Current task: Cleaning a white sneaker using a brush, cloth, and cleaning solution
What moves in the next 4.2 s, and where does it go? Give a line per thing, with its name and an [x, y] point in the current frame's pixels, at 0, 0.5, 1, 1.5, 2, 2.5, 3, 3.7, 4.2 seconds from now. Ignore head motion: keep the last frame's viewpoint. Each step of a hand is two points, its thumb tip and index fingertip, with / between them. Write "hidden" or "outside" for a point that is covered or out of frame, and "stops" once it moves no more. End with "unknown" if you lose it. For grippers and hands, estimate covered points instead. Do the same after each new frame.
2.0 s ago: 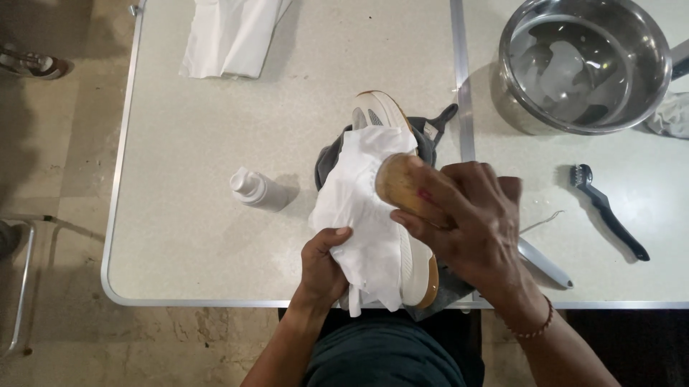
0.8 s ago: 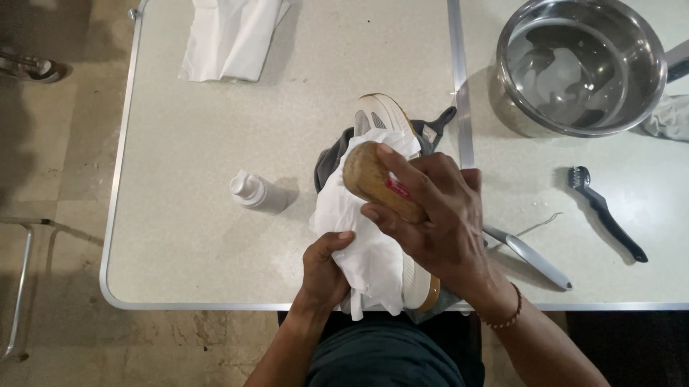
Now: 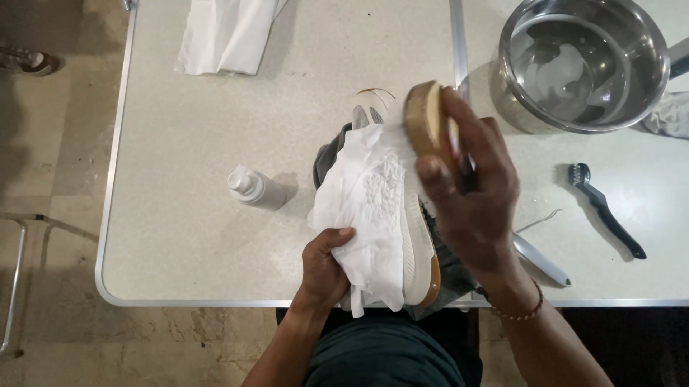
wooden shoe brush: [431, 140] [395, 153] [373, 195] [371, 209] [373, 218] [391, 249] [406, 263] [414, 250] [405, 209]
left hand: [349, 234]/[366, 211] [351, 234]/[366, 216] [353, 239]/[370, 214] [354, 247]/[370, 228] [345, 228]/[372, 217] [346, 225]/[368, 221] [343, 224]/[365, 222] [340, 224]/[355, 230] [346, 227]/[370, 205]
right hand: [418, 158]/[441, 98] [373, 183]/[398, 120] [363, 212]/[382, 160] [357, 231]/[370, 181] [361, 240]/[381, 185] [384, 273]/[395, 222] [395, 285]/[407, 233] [404, 277]/[406, 222] [397, 234]/[401, 182]

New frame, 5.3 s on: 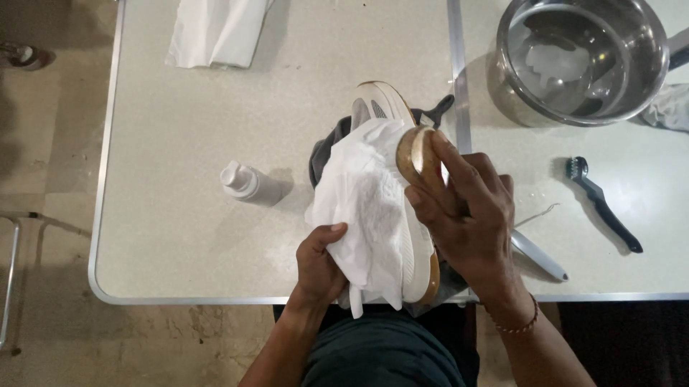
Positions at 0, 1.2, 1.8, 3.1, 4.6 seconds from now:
wooden shoe brush: [426, 172] [423, 179] [412, 187] [413, 228] [415, 249]
right hand: [403, 194]/[424, 142] [405, 203]/[422, 154] [397, 212]/[411, 161] [400, 257]/[397, 206] [404, 271]/[397, 223]

